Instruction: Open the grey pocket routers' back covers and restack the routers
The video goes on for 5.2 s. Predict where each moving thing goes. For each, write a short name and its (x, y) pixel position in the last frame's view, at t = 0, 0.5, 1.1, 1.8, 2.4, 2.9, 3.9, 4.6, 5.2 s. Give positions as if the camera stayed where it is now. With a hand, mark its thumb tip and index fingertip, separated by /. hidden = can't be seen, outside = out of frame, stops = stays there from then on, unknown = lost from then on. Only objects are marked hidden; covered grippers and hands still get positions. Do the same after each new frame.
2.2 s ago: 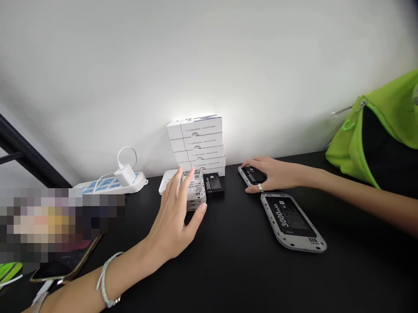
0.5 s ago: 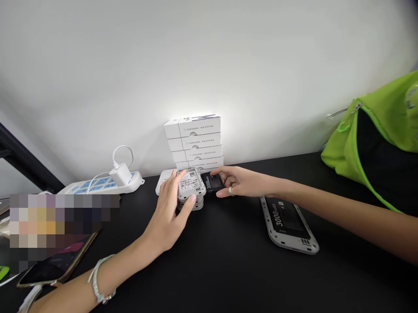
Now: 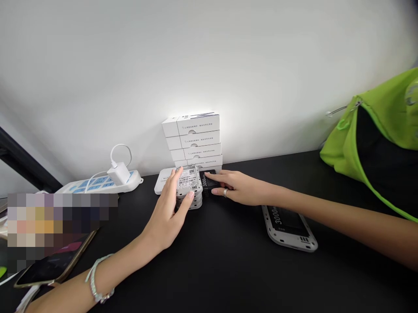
grey pocket router: (289, 225) (289, 225) (241, 246) (229, 235) (188, 177) (186, 175) (186, 176) (189, 178) (230, 229)
black 3000mAh battery: (287, 220) (287, 220) (240, 239) (233, 230) (215, 177) (209, 178) stops
left hand: (191, 190)/(182, 167) (189, 191)/(177, 164) (252, 312)/(223, 210) (231, 273)/(218, 194) (188, 191)/(182, 167) (187, 189)/(181, 169) (212, 234)/(192, 246) (213, 235)/(192, 247) (234, 268)/(195, 251)
right hand: (212, 190)/(203, 174) (246, 213)/(226, 179) (255, 292)/(233, 229) (235, 241)/(234, 210) (212, 174)/(227, 160) (218, 173)/(234, 170) (244, 185)/(262, 199) (200, 175)/(210, 188) (239, 222)/(266, 231)

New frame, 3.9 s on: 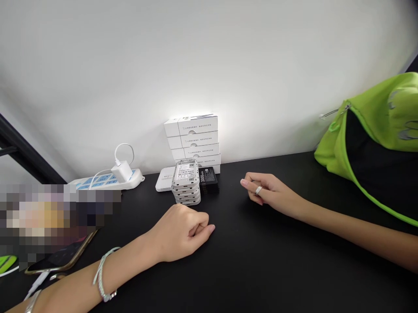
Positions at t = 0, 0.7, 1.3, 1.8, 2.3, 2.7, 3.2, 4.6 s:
grey pocket router: (186, 172) (188, 174) (226, 221) (225, 222) (226, 222) (226, 222) (226, 221) (235, 183)
black 3000mAh battery: (208, 176) (208, 176) (208, 176) (209, 176) (218, 178) (224, 209) (225, 217) hidden
left hand: (210, 226)/(191, 235) (210, 226)/(191, 236) (229, 255)/(194, 240) (228, 256)/(194, 241) (227, 256)/(193, 241) (226, 254)/(193, 241) (226, 251)/(194, 241) (224, 242)/(194, 240)
right hand: (239, 181)/(256, 194) (199, 172)/(208, 183) (235, 216)/(259, 223) (212, 172)/(227, 173) (219, 178)/(219, 169) (226, 208)/(221, 191) (237, 265)/(214, 195) (195, 197)/(192, 167)

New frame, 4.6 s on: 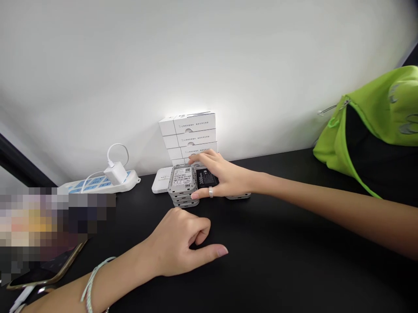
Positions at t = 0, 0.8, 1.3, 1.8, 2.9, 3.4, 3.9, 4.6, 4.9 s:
grey pocket router: (183, 178) (227, 205) (229, 229) (228, 229) (232, 234) (261, 172) (259, 180) stops
grey pocket router: hidden (187, 184) (187, 184) (187, 184) (187, 184) (187, 184) (187, 184) (193, 187) (230, 209)
black 3000mAh battery: (206, 178) (206, 178) (206, 178) (212, 182) (230, 230) (259, 170) (257, 177) stops
left hand: (224, 248)/(192, 246) (226, 250)/(188, 245) (227, 269)/(192, 248) (228, 267)/(193, 247) (230, 272)/(194, 248) (231, 267)/(194, 248) (230, 266)/(194, 248) (230, 264)/(194, 248) (228, 263)/(190, 246)
right hand: (192, 199)/(189, 167) (234, 237)/(222, 178) (218, 200)/(215, 175) (213, 195)/(208, 173) (240, 282)/(209, 213) (265, 187)/(251, 160) (255, 189)/(243, 163) (197, 207)/(193, 165) (236, 240)/(222, 184)

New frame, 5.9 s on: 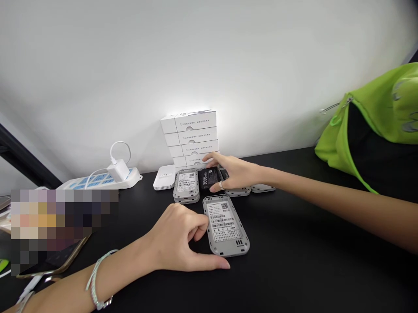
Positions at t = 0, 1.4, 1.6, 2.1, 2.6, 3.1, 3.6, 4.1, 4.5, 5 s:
grey pocket router: (226, 225) (255, 239) (287, 227) (291, 220) (295, 222) stops
grey pocket router: (187, 184) (187, 184) (187, 184) (187, 184) (187, 183) (207, 183) (223, 224) stops
black 3000mAh battery: (210, 178) (253, 233) (286, 223) (290, 216) (293, 218) stops
black 3000mAh battery: hidden (208, 179) (208, 179) (208, 179) (208, 179) (208, 179) (208, 179) (208, 180) (218, 201) (224, 222)
left hand: (228, 265)/(191, 241) (225, 249)/(192, 243) (225, 251)/(193, 243) (226, 251)/(194, 242) (226, 249)/(192, 243) (224, 247)/(190, 242) (229, 263)/(189, 238) (224, 256)/(190, 238) (227, 262)/(188, 238) (223, 257)/(191, 240)
right hand: (212, 192)/(204, 162) (269, 283)/(231, 210) (299, 265)/(262, 204) (304, 250)/(268, 203) (191, 204)/(186, 170) (207, 209)/(199, 162) (228, 243)/(206, 187) (208, 194)/(200, 168) (222, 223)/(211, 182) (227, 253)/(210, 212)

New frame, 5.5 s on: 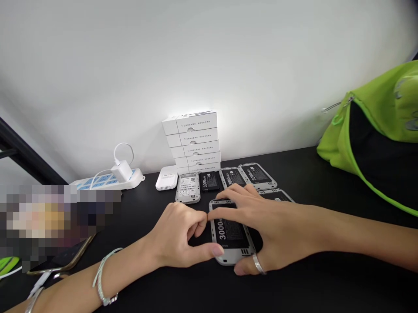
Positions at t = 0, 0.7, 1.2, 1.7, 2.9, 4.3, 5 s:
grey pocket router: (231, 231) (260, 227) stops
grey pocket router: (188, 188) (188, 188) (186, 189) (190, 192) (217, 218) (217, 216) (227, 205)
black 3000mAh battery: (231, 229) (255, 218) stops
black 3000mAh battery: (210, 181) (210, 181) hidden hidden (212, 180) (215, 210) (225, 200)
left hand: (227, 250)/(194, 240) (212, 231)/(192, 243) (208, 234)/(188, 247) (212, 251)/(194, 254) (219, 254)/(203, 197) (220, 249)/(202, 191) (225, 246)/(199, 192)
right hand: (242, 280)/(210, 226) (240, 240)/(217, 201) (186, 209)/(181, 174) (192, 213)/(179, 172) (213, 190)/(200, 169) (219, 237)/(204, 191) (234, 237)/(205, 185)

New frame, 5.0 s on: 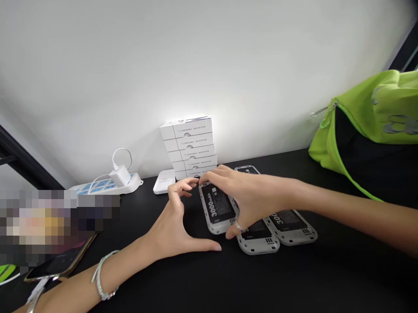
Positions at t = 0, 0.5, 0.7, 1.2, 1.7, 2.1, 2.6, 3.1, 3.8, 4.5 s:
grey pocket router: (227, 182) (227, 182) (227, 182) (227, 182) (227, 182) (228, 183) (229, 183) (230, 184) (228, 235) (195, 196)
grey pocket router: (255, 232) (255, 232) (255, 232) (237, 234) (221, 236) (201, 206) (187, 192) (188, 191) (187, 190) hidden
grey pocket router: (219, 206) (240, 183) (248, 175) stops
black 3000mAh battery: hidden (227, 181) (227, 181) (227, 181) (227, 181) (228, 181) (229, 182) (230, 182) (228, 230) (219, 178)
black 3000mAh battery: (255, 229) (255, 229) (255, 229) (237, 228) (221, 231) (204, 189) (209, 188) (205, 183) stops
black 3000mAh battery: (218, 202) (231, 189) (236, 184) (247, 173) (247, 173) (247, 173) (247, 173) (247, 173) (247, 173) hidden
left hand: (220, 247)/(194, 195) (219, 243)/(206, 201) (220, 243)/(208, 203) (230, 271)/(210, 203) (231, 275)/(209, 202) (212, 222)/(188, 186) (192, 201)/(188, 180) (193, 202)/(189, 179) (239, 283)/(211, 201) (202, 206)/(192, 184)

